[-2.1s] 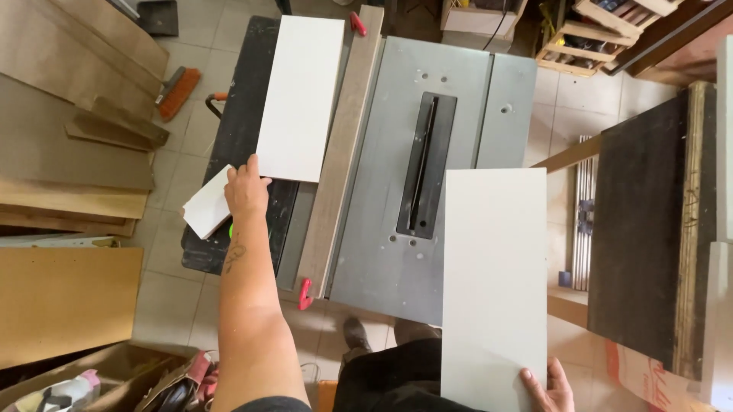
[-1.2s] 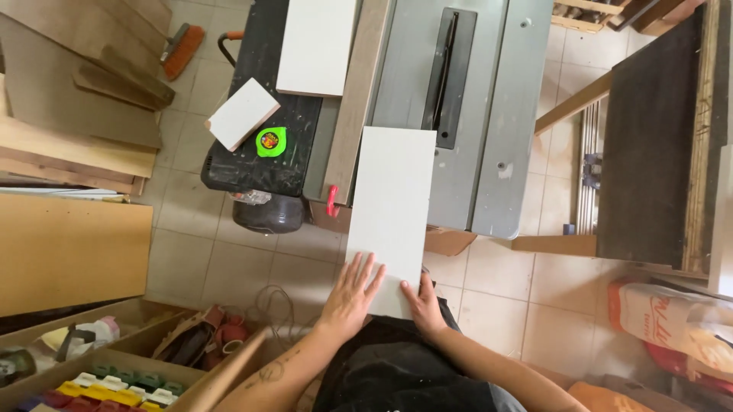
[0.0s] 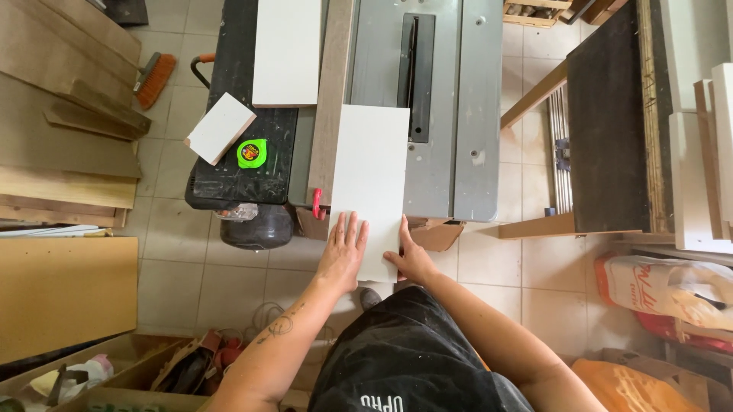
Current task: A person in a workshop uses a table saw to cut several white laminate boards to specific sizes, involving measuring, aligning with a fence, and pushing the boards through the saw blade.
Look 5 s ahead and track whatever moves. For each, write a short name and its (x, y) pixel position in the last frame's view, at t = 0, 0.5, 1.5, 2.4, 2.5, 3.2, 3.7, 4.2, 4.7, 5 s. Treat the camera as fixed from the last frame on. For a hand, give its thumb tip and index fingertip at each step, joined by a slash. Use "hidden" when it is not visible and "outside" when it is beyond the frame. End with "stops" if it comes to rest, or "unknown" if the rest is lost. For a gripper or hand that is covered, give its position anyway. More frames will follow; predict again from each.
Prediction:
narrow white laminate board: (369, 191) (369, 182) (372, 162) (371, 136) (372, 133) (375, 104) (377, 79) (382, 48) (383, 27) (383, 22)
left hand: (346, 280)/(366, 226) (345, 270)/(366, 216) (350, 254)/(367, 196) (347, 231)/(363, 172) (350, 229)/(362, 168) (356, 197)/(364, 139) (360, 171)/(368, 114) (361, 144)/(369, 88) (363, 125)/(371, 70) (363, 117)/(371, 62)
right hand: (382, 253)/(403, 215) (380, 245)/(403, 206) (372, 272)/(371, 223) (382, 231)/(372, 195) (382, 229)/(372, 193) (455, 204)/(480, 171) (453, 209)/(489, 177) (452, 213)/(486, 180) (465, 203)/(488, 177) (466, 200)/(489, 171)

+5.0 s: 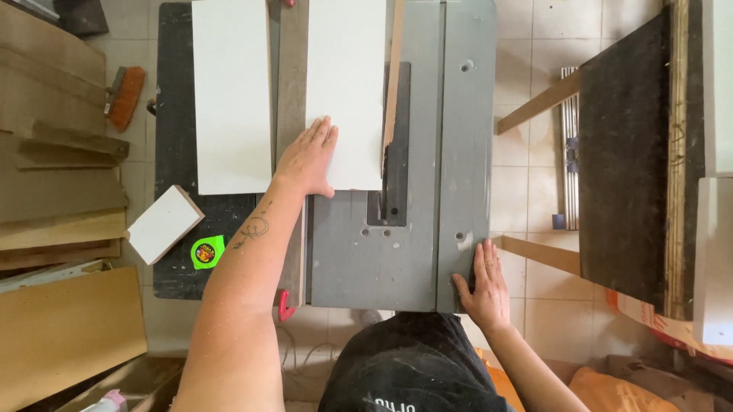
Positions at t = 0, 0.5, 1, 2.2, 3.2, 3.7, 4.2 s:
narrow white laminate board: (345, 85) (347, 49) (351, 27) outside (239, 101) (216, 105) (236, 140)
small white laminate block: (165, 224) (165, 224) (165, 224) (165, 224) (165, 224) (165, 219) (125, 303)
thin brown offcut strip: (394, 74) (394, 74) (390, 104) hidden hidden hidden hidden
left hand: (330, 198)/(335, 131) (331, 158)/(336, 91) (329, 146)/(335, 71) (298, 144)/(283, 118) (228, 129)/(241, 143) (173, 205)/(146, 191) (134, 315)/(151, 315)
right hand: (453, 277)/(477, 246) (474, 130)/(481, 118) (390, 15)/(406, 13) outside (260, 228)/(245, 186) (271, 205)/(236, 180) (240, 283)/(214, 244)

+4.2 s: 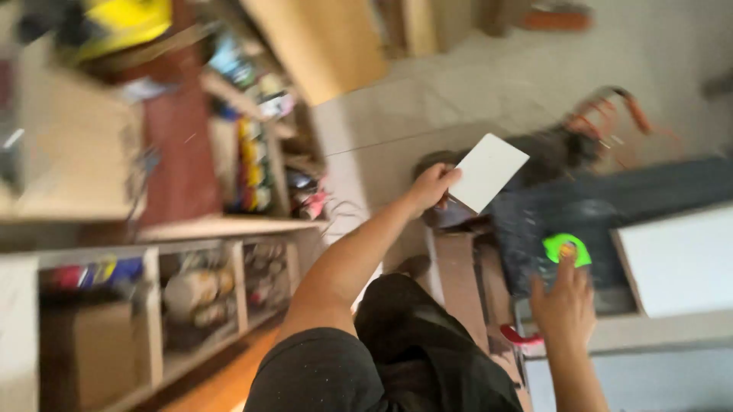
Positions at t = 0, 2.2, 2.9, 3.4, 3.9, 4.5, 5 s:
wide white laminate board: hidden outside outside outside outside (494, 389) (503, 376)
right hand: (533, 278)/(571, 247) outside outside outside outside outside outside

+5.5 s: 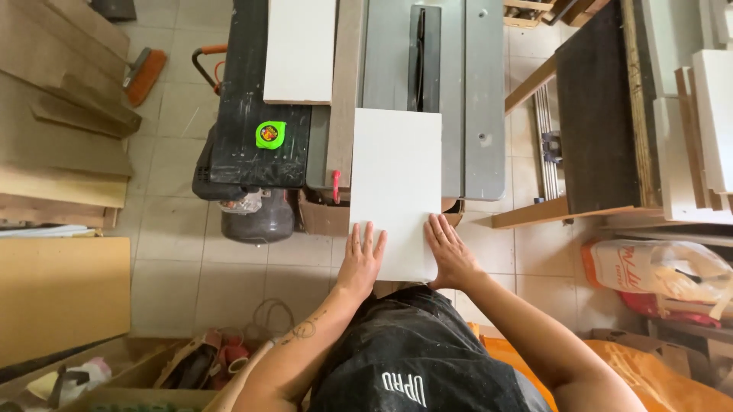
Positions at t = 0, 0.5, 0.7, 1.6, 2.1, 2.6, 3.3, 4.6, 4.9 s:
wide white laminate board: (395, 192) (395, 176) (396, 172) (397, 156) (397, 147) (398, 133) (399, 115) (401, 75) (403, 66)
left hand: (358, 274)/(384, 234) (358, 255)/(381, 216) (358, 251)/(380, 212) (360, 237)/(382, 196) (371, 235)/(383, 186) (374, 224)/(382, 171) (375, 207)/(383, 155) (377, 168)/(383, 118) (377, 159)/(384, 110)
right hand: (430, 290)/(425, 226) (429, 271)/(422, 207) (429, 267)/(422, 204) (426, 250)/(423, 188) (425, 242)/(422, 179) (426, 230)/(423, 167) (432, 214)/(425, 154) (432, 177)/(427, 118) (433, 167)/(426, 110)

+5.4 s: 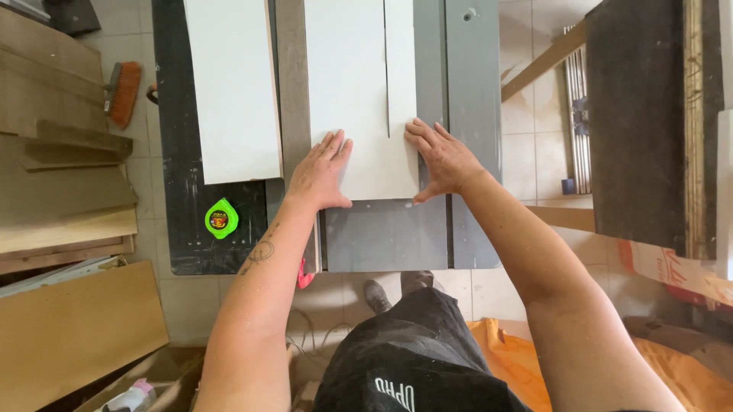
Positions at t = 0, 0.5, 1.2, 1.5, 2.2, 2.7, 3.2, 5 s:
wide white laminate board: (362, 89) (362, 70) (358, 47) (346, 36) outside outside outside (219, 82)
white laminate offcut strip: hidden hidden hidden (400, 29) outside (534, 88) (529, 157) outside
left hand: (349, 207)/(350, 144) (348, 187)/(350, 124) (348, 161)/(348, 96) (346, 147)/(347, 82) (342, 76)/(343, 10) (320, 17)/outside (191, 26)/(208, 15) unknown
right hand: (414, 207)/(402, 136) (413, 188)/(403, 117) (413, 160)/(403, 88) (409, 146)/(402, 77) (449, 73)/(479, 29) (520, 174)/(537, 164) (500, 255)/(533, 235) (537, 27)/(546, 25)

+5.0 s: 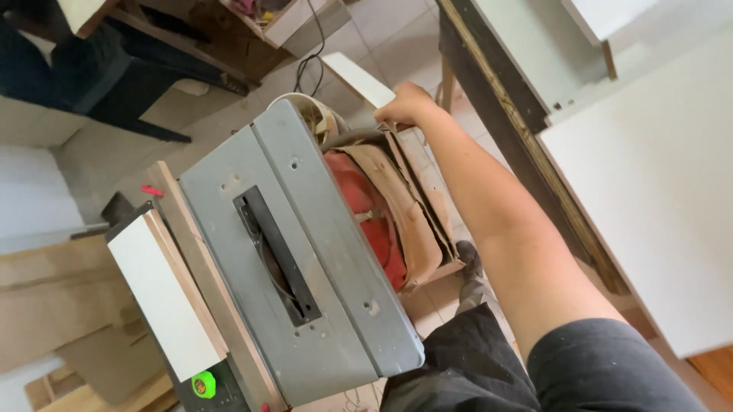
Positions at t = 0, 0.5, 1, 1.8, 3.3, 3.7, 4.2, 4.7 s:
right hand: (374, 124)/(390, 108) (315, 88)/(341, 77) (450, 317)/(450, 306) outside (395, 392)/(394, 368) (370, 406)/(373, 368) outside/(364, 385) outside/(359, 371)

